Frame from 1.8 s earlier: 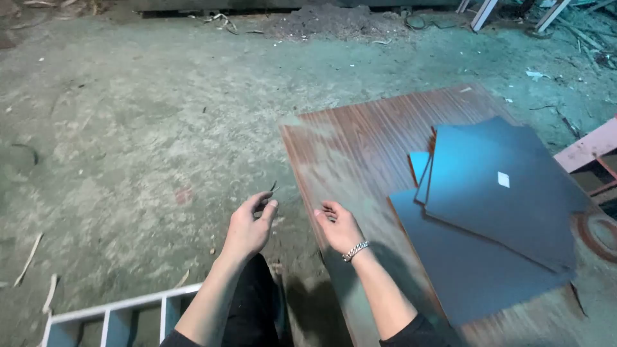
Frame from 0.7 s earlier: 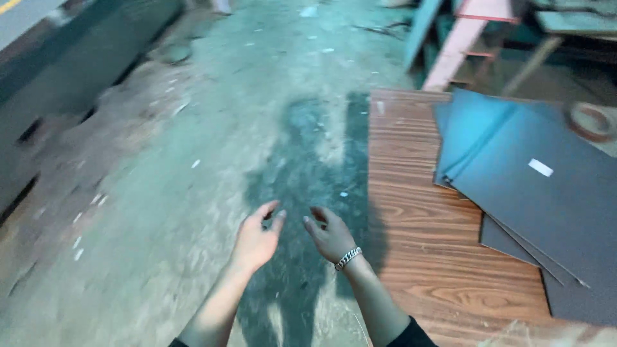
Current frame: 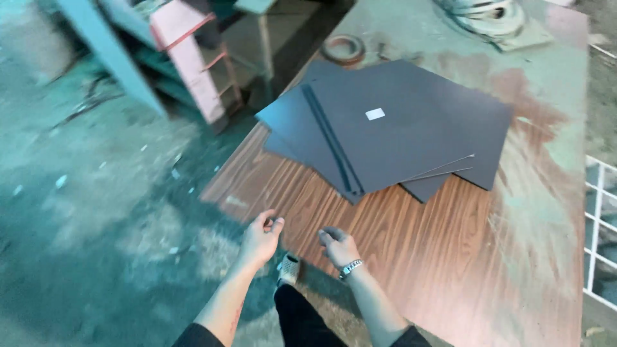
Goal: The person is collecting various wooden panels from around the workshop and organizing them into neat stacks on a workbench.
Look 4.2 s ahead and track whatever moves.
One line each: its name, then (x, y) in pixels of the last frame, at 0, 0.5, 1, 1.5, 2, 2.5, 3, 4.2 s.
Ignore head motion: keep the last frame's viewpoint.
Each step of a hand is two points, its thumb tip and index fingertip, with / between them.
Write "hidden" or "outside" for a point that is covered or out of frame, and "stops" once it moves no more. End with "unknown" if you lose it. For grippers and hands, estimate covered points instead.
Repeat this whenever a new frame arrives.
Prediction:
stack of large dark panels: (381, 130) (381, 130) (383, 138) (418, 115) (447, 101) stops
left hand: (282, 221)/(273, 215) (286, 157)/(284, 179) (308, 148)/(300, 168) (345, 113)/(336, 133) (351, 94)/(348, 101) (224, 1)/(231, 6) outside outside
right hand: (321, 230)/(323, 230) (352, 180)/(330, 190) (367, 176)/(358, 208) (393, 138)/(394, 151) (374, 110)/(373, 118) (255, 10)/(259, 15) outside outside

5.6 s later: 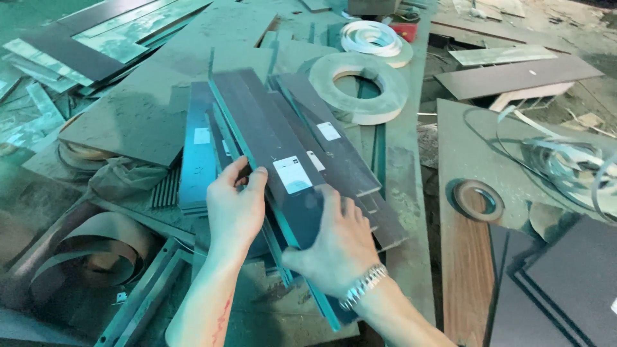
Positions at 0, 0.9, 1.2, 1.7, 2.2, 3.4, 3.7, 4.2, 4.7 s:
narrow dark plank with label: (284, 178) outside outside outside outside outside outside outside outside
narrow dark plank with label: (258, 198) hidden hidden outside outside outside outside outside hidden
left hand: (262, 168)/(243, 158) outside outside outside outside outside outside outside outside
right hand: (286, 257)/(317, 192) outside outside outside outside outside outside outside outside

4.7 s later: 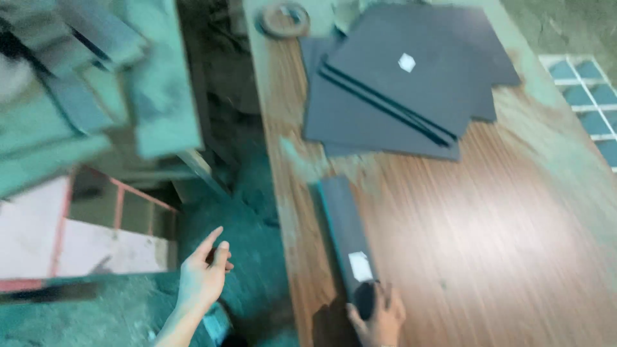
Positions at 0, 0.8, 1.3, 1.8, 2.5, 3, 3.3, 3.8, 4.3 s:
narrow dark plank with label: (354, 255) hidden hidden (176, 253) (176, 253) hidden hidden hidden hidden
narrow dark plank with label: hidden outside outside outside (334, 275) (353, 260) (360, 275) hidden hidden
narrow dark plank with label: hidden hidden hidden hidden (271, 305) (275, 303) (297, 294) (360, 273) (334, 244)
left hand: (223, 243)/(221, 228) outside outside outside (246, 268)/(261, 267) (254, 280)/(253, 272) (265, 282)/(275, 266) (287, 281)/(284, 271) (170, 246)/(177, 241)
right hand: (348, 304)/(372, 280) outside outside outside/(78, 193) (314, 339)/(361, 294) (342, 299)/(372, 273) (294, 333)/(323, 277) (344, 301)/(367, 267) (348, 290)/(382, 257)

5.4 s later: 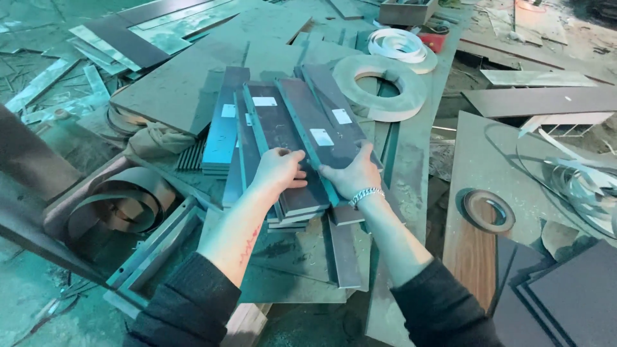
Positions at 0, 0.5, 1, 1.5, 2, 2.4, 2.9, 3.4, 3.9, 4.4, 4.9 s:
narrow dark plank with label: (281, 147) (274, 115) (224, 149) (212, 206) (278, 252) outside outside outside outside outside outside
narrow dark plank with label: hidden hidden (278, 140) (251, 192) (325, 301) outside outside outside outside hidden hidden
left hand: (302, 151)/(290, 154) (294, 124)/(291, 124) (232, 157)/(229, 152) (230, 209)/(250, 205) outside outside outside outside outside outside outside
right hand: (320, 167)/(356, 146) (299, 149)/(321, 144) (270, 171)/(297, 151) (249, 271)/(293, 226) outside outside outside outside outside outside outside

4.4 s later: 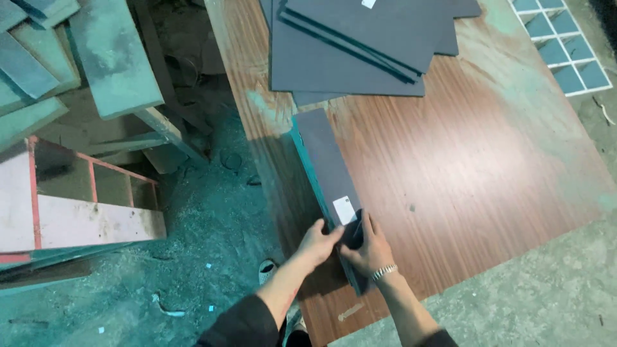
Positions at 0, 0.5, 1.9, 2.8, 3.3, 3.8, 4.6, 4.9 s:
narrow dark plank with label: hidden hidden outside outside outside (160, 198) (299, 144) (412, 159)
narrow dark plank with label: hidden hidden outside outside hidden hidden hidden (333, 160)
left hand: (345, 229)/(331, 224) (224, 205)/(224, 201) outside outside outside (100, 264)/(202, 189) (272, 180)/(321, 150) (304, 164)/(302, 149)
right hand: (339, 251)/(361, 211) (286, 192)/(302, 162) outside outside outside (218, 336)/(263, 271) (310, 290)/(363, 237) (403, 251)/(433, 211)

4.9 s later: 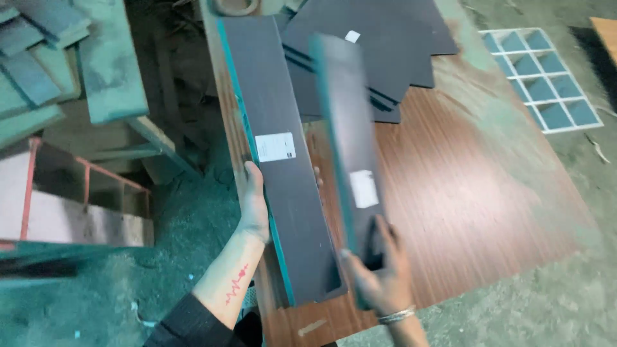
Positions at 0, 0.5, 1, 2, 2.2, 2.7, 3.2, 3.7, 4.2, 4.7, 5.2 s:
narrow dark plank with label: (357, 169) (353, 192) stops
narrow dark plank with label: (281, 164) (294, 186) (302, 187) (314, 194) stops
narrow dark plank with label: outside outside outside outside outside outside outside outside outside outside (58, 36)
left hand: (248, 163)/(259, 154) (249, 203)/(253, 186) (309, 185)/(327, 180) (189, 217)/(195, 211) (124, 188)/(135, 182) outside outside outside outside outside outside/(74, 26)
right hand: (345, 254)/(376, 218) (353, 244)/(368, 219) (350, 223)/(355, 197) (319, 183)/(344, 162) (222, 148)/(243, 114) outside outside outside outside outside (48, 143)/(133, 98)

